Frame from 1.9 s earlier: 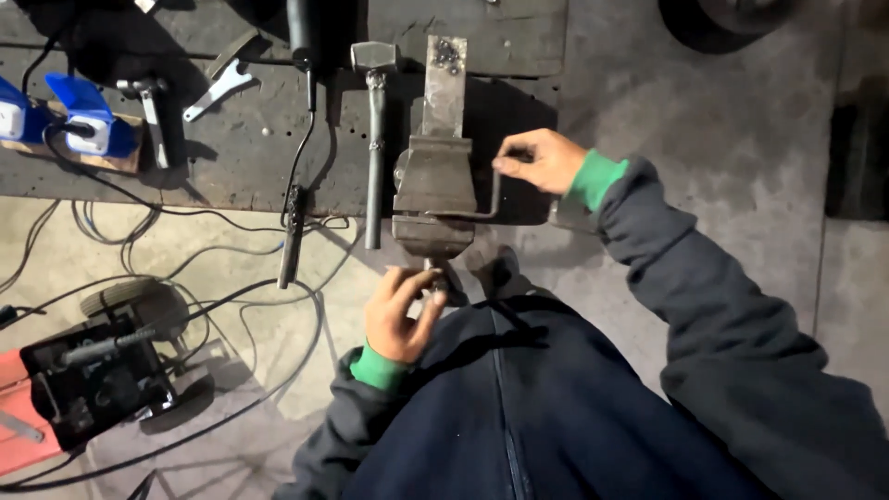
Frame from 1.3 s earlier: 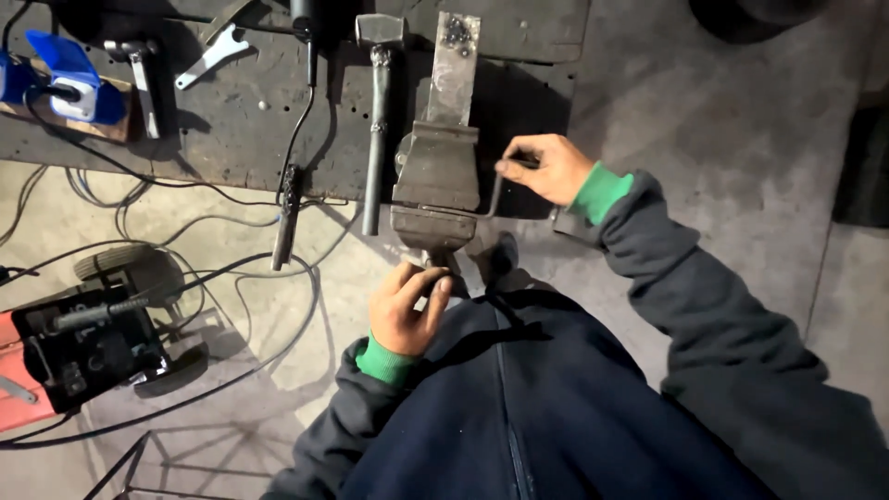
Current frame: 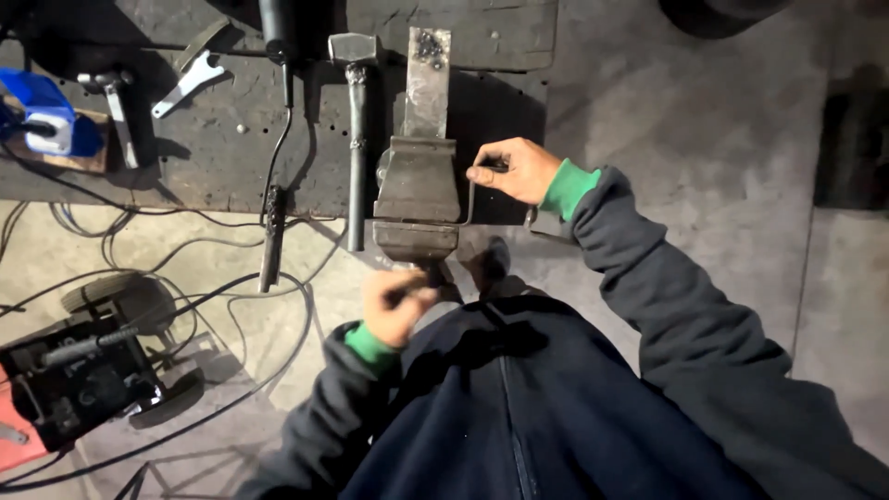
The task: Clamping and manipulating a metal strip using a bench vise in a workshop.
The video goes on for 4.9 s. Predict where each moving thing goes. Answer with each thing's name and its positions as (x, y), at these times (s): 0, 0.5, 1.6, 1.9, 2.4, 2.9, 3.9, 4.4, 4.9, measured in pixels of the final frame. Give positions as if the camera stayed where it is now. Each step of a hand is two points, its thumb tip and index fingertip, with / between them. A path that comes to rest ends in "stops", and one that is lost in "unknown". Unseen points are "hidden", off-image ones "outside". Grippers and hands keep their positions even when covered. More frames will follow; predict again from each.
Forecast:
bent metal strip: (471, 194) (469, 195) (474, 180) (461, 176) (443, 146) hidden hidden hidden hidden
steel vise handle: (414, 283) (412, 279) (438, 258) (432, 256) stops
left hand: (429, 295)/(419, 293) (422, 294)/(406, 305) (512, 268)/(507, 266) (498, 259)/(494, 260) (409, 170)/(397, 160) (420, 110)/(385, 82) outside outside outside
right hand: (471, 174)/(477, 177) (469, 178)/(472, 181) (466, 153)/(477, 159) (454, 139)/(474, 149) (436, 112)/(453, 114) (435, 77)/(456, 72) unknown

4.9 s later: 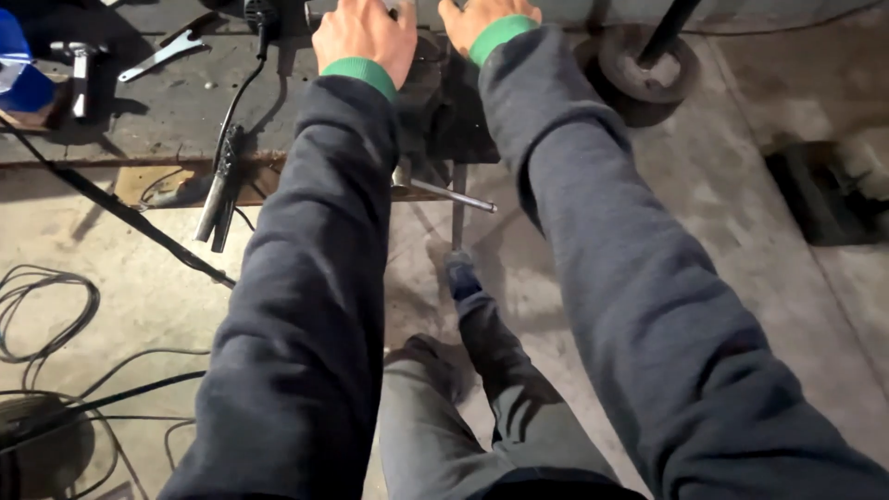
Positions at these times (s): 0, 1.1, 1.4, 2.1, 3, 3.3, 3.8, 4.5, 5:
bent metal strip: hidden (431, 285) (405, 347) (391, 349) (408, 283) (406, 264) (430, 180) (435, 167) (448, 171)
steel vise handle: (449, 193) (411, 402) (385, 431) outside hidden hidden hidden hidden hidden
left hand: outside/(379, 16) (435, 414)/(428, 390) (421, 398)/(428, 390) (302, 482)/(371, 492) (259, 321)/(299, 304) (251, 311)/(290, 298) (248, 325)/(285, 312) (244, 330)/(279, 318) (234, 340)/(269, 327)
right hand: outside/(470, 4) (437, 250)/(458, 266) (394, 323)/(418, 333) (381, 332)/(425, 348) (439, 264)/(415, 257) (425, 236)/(408, 243) (430, 145)/(435, 179) (437, 138)/(443, 156) (453, 139)/(453, 160)

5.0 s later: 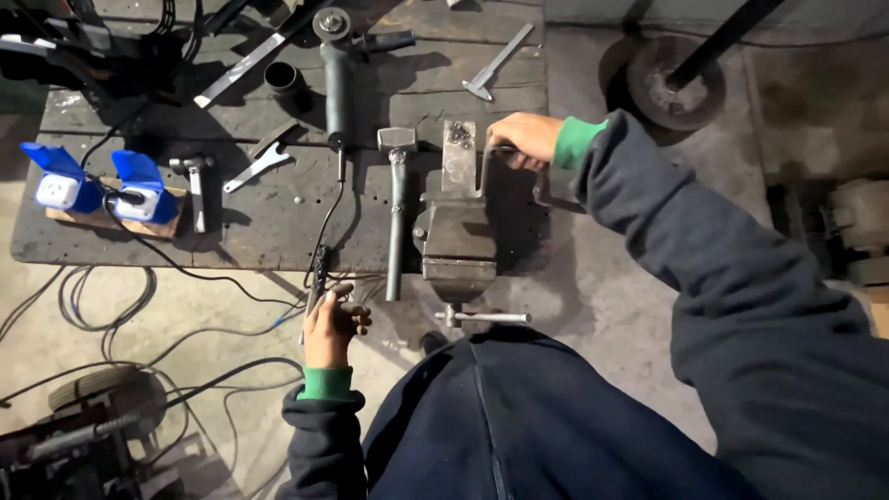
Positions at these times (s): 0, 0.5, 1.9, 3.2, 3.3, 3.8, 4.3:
bent metal strip: (486, 158) (489, 183) (484, 214) (485, 228) (482, 230) (489, 233) (486, 243)
steel vise handle: (483, 317) (483, 317) (483, 317) (483, 317) (483, 317) (459, 300) (459, 316)
left hand: (330, 294)/(350, 285) (334, 291)/(354, 286) (335, 285)/(357, 285) (359, 292)/(372, 289) (369, 295)/(380, 294) (551, 329)/(541, 318) (524, 316)/(521, 317)
right hand: (492, 134)/(490, 149) (478, 170)/(488, 175) (472, 201)/(489, 205) (475, 209)/(484, 225) (473, 210)/(482, 225) (481, 216)/(486, 229) (476, 219)/(482, 219)

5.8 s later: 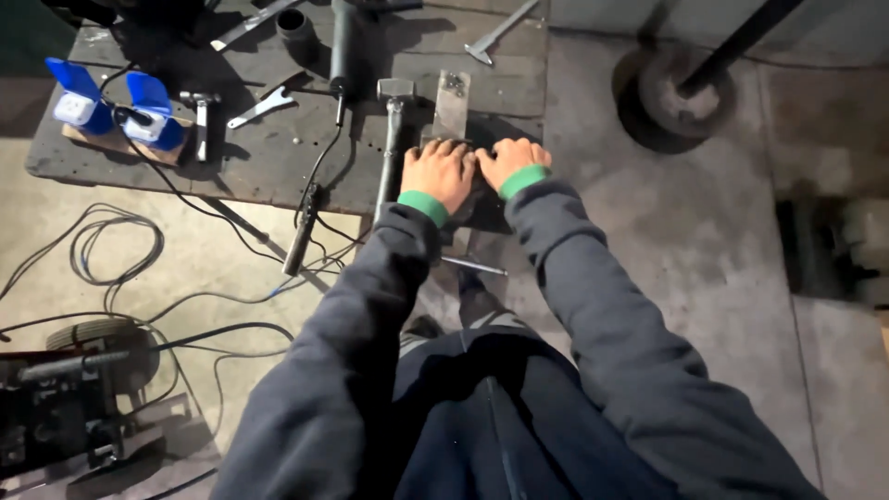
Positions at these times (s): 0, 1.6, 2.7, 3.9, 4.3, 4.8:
bent metal strip: hidden hidden (494, 236) (492, 241) (568, 239) (524, 228)
steel vise handle: (472, 265) (472, 265) (462, 317) (431, 302) stops
left hand: (471, 159)/(465, 150) (450, 140)/(440, 144) (517, 337)/(508, 309) (430, 300)/(431, 310) (419, 288)/(422, 269) (475, 288)/(478, 276)

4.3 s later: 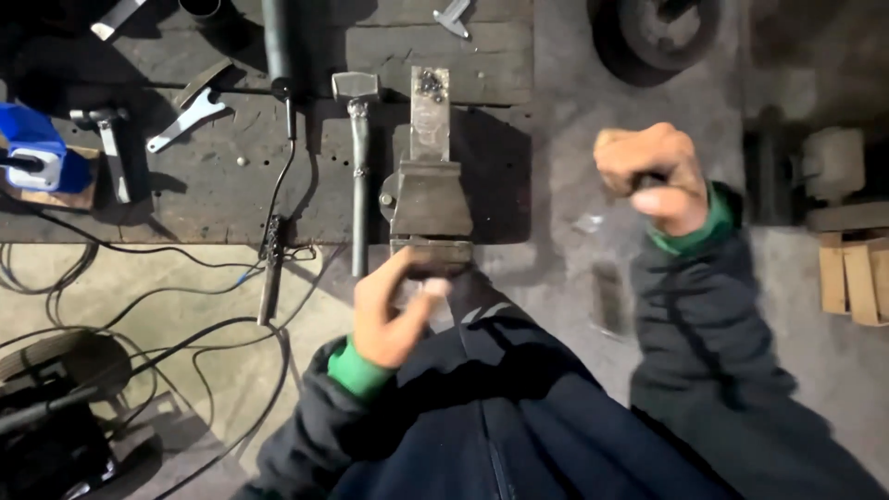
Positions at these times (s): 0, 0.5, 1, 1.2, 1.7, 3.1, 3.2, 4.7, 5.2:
bent metal strip: (622, 222) (555, 200) (504, 207) (500, 207) (499, 208) (494, 191) (492, 188) hidden hidden
steel vise handle: (436, 287) (437, 289) (438, 290) (438, 290) (438, 290) (400, 274) (400, 271) (446, 189) (446, 189)
left hand: (435, 294)/(434, 264) (494, 277)/(498, 262) (433, 258)/(418, 235) (436, 259)/(429, 254) (509, 332)/(502, 313) (316, 254)/(335, 274) (320, 252)/(337, 274) (461, 58)/(443, 47) unknown
right hand: (608, 189)/(608, 185) (663, 233)/(586, 189) (496, 188)/(501, 192) (495, 186)/(501, 190) (493, 185)/(499, 182) (486, 168)/(491, 169) (485, 166)/(488, 164) unknown

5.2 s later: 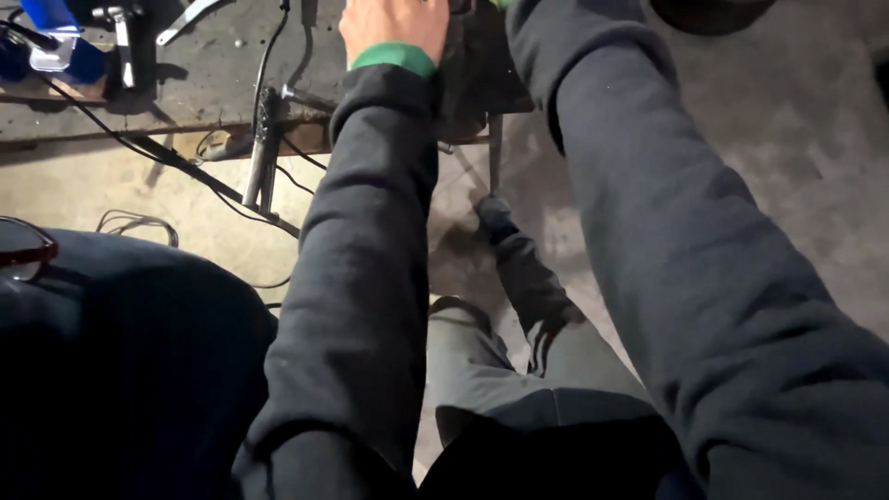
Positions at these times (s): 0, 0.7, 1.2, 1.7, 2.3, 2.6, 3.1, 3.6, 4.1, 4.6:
bent metal strip: hidden (457, 115) (465, 208) (465, 208) (451, 355) (447, 339) (452, 321) (468, 315) (465, 307) (463, 284)
steel vise handle: (460, 193) (460, 193) (460, 193) (299, 462) (322, 454) (371, 398) (424, 423) (338, 475) (384, 386) (360, 426)

